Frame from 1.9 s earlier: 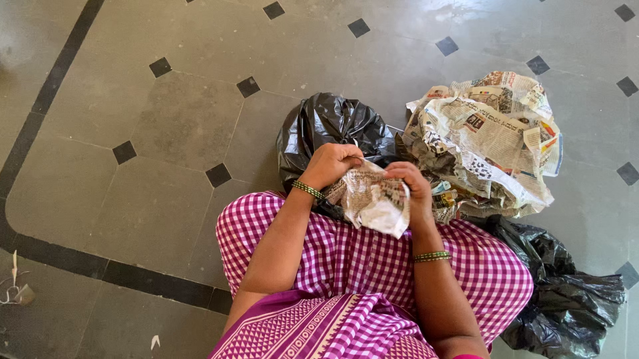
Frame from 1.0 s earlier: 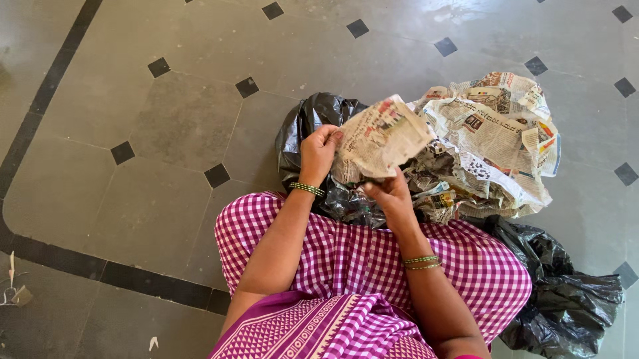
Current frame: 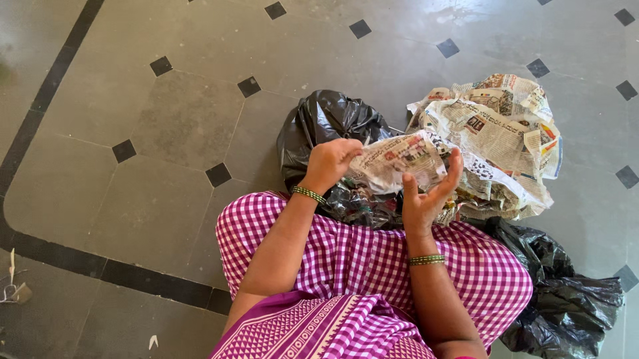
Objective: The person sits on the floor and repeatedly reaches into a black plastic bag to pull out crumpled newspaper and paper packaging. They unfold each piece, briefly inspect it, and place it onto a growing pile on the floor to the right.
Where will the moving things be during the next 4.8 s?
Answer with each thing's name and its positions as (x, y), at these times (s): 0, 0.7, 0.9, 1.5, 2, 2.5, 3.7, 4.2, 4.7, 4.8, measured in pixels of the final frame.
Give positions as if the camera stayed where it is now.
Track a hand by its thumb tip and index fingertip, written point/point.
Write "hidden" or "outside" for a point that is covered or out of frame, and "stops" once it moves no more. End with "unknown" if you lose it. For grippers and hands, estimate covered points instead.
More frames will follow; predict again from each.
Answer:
torn beige newspaper sheet: (397, 163) (390, 169) (400, 164) (570, 95) (508, 131) stops
newspaper piece with green picture and red lettering: hidden hidden hidden hidden hidden hidden hidden (351, 153) (358, 153) (364, 155)
black plastic bag filled with waste: (337, 150) (337, 150) (337, 150) (337, 150) (337, 150) (337, 150) (347, 137) (346, 140) stops
left hand: (359, 152)/(361, 147) (360, 156)/(361, 150) (359, 152)/(357, 146) (335, 131)/(331, 127) (325, 133)/(322, 130) (318, 127)/(313, 125) (331, 149)/(342, 137) (343, 154)/(352, 140) (355, 164)/(344, 139) (355, 176)/(350, 140)
right hand: (405, 176)/(459, 159) (419, 176)/(422, 169) (436, 172)/(436, 169) (542, 171)/(536, 164) (521, 189)/(516, 176) (482, 197)/(477, 197) (388, 157)/(391, 129) (351, 192)/(353, 153) (380, 160)/(378, 152) (392, 160)/(387, 149)

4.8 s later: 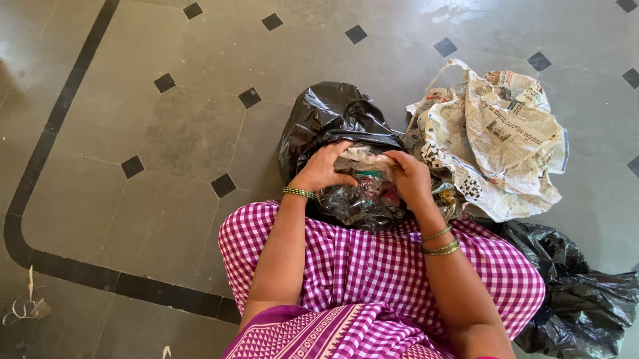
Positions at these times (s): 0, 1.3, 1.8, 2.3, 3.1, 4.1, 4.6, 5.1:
newspaper piece with green picture and red lettering: (363, 160) (366, 158) (373, 157) (374, 162) (373, 156) (385, 154) (394, 143) (419, 137)
left hand: (355, 181)/(348, 145) (345, 163)/(345, 146) (356, 162)/(354, 138) (360, 168)/(359, 145) (349, 149)/(346, 135) (326, 139)/(322, 125) (349, 151)/(331, 121) (343, 154)/(349, 152)
right hand: (391, 163)/(385, 152) (416, 146)/(405, 145) (368, 173)/(367, 171) (388, 161)/(381, 156) (394, 158)/(392, 156) (422, 155)/(426, 154) (425, 155)/(427, 146) (444, 150)/(460, 145)

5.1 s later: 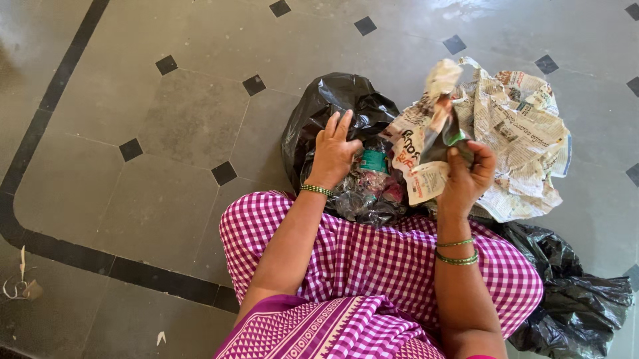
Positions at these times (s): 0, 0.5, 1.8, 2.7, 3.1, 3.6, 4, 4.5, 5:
newspaper piece with green picture and red lettering: (429, 135) (427, 130) (526, 117) (516, 126) stops
small newspaper piece with dark photo: hidden (349, 150) (349, 150) (349, 150) (349, 150) (348, 156) (365, 170) (380, 177) (382, 149)
left hand: (350, 149)/(357, 147) (340, 137)/(334, 126) (327, 145)/(333, 115) (326, 145)/(334, 114) (325, 142)/(332, 111) (324, 141)/(332, 110) (328, 144)/(338, 116) (369, 179)/(380, 144) (365, 157)/(363, 133)
right hand: (454, 149)/(470, 144) (458, 154)/(470, 147) (543, 157)/(542, 156) (462, 150)/(458, 148) (348, 184)/(341, 165) (342, 165)/(343, 152) (366, 162)/(367, 155) (382, 156)/(380, 150) (382, 155)/(384, 139)

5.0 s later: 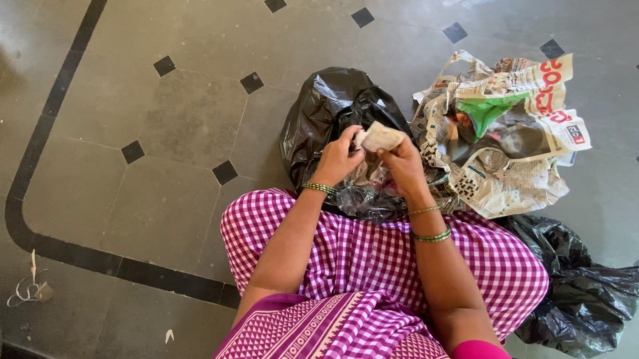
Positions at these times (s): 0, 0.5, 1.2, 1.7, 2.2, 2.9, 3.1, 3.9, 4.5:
small newspaper piece with dark photo: (377, 143) (385, 146) (368, 135) (348, 131) (352, 132) (377, 130) (382, 129) (384, 160) (511, 99)
left hand: (362, 152)/(358, 127) (350, 156)/(357, 134) (354, 143)/(353, 128) (327, 125)/(321, 113) (325, 125)/(320, 111) (352, 154)/(352, 125) (347, 150)/(352, 133) (339, 139)/(341, 136) (333, 134)/(335, 128)
right hand: (379, 149)/(380, 133) (405, 137)/(406, 124) (379, 148)/(383, 138) (390, 165)/(379, 164) (403, 149)/(396, 144) (392, 148)/(397, 126) (398, 147)/(418, 115) (423, 144)/(406, 144) (524, 136)/(540, 122)

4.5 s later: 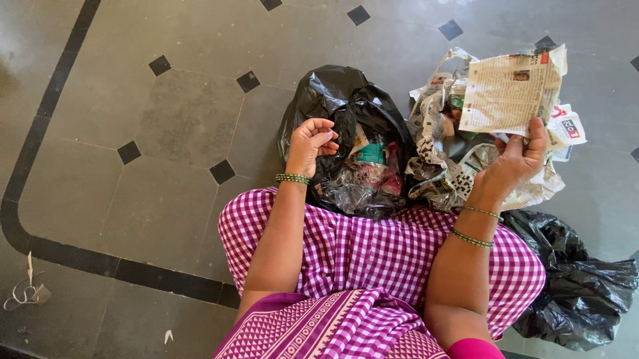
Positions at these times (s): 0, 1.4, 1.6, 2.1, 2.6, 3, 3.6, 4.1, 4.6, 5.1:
small newspaper piece with dark photo: (507, 95) (490, 110) (478, 118) (499, 118) (495, 132) stops
newspaper piece with yellow header: hidden (350, 139) (352, 137) (352, 137) (352, 137) (351, 136) (370, 162) (367, 150) (367, 136) (373, 142)
left hand: (330, 131)/(331, 125) (347, 146)/(344, 129) (343, 141)/(341, 125) (338, 135)/(338, 119) (337, 133)/(341, 115) (340, 138)/(344, 119) (363, 160)/(366, 158) (358, 148)/(357, 143) (345, 130)/(344, 128) (351, 128)/(347, 134)
right hand: (521, 131)/(537, 117) (451, 125)/(460, 116) (445, 135)/(453, 130) (464, 127)/(473, 116) (353, 162)/(349, 147) (362, 154)/(358, 148) (380, 161)/(374, 159) (386, 152)/(399, 115) (383, 153)/(385, 135) (404, 137)/(407, 129)

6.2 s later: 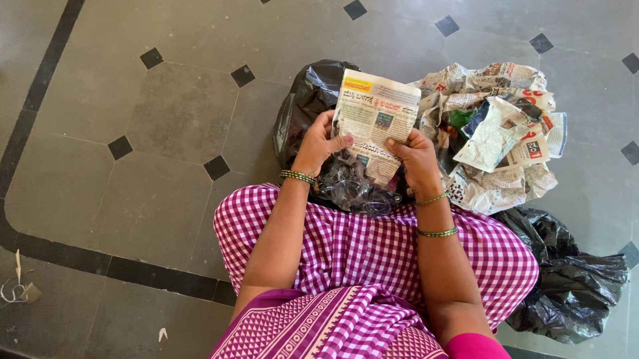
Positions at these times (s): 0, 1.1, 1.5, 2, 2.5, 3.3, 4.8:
newspaper piece with yellow header: (374, 123) (382, 119) (472, 115) (496, 119) (488, 120) (490, 116) (488, 123)
left hand: (351, 137)/(345, 118) (350, 146)/(350, 127) (337, 134)/(338, 120) (346, 142)/(350, 133) (350, 149)/(353, 137) (337, 137)/(339, 124) (325, 135)/(329, 116)
right hand: (390, 140)/(388, 131) (402, 134)/(403, 121) (500, 125)/(507, 118) (513, 134)/(525, 128) (508, 138)/(533, 136) (503, 140)/(527, 132) (377, 200)/(382, 202)

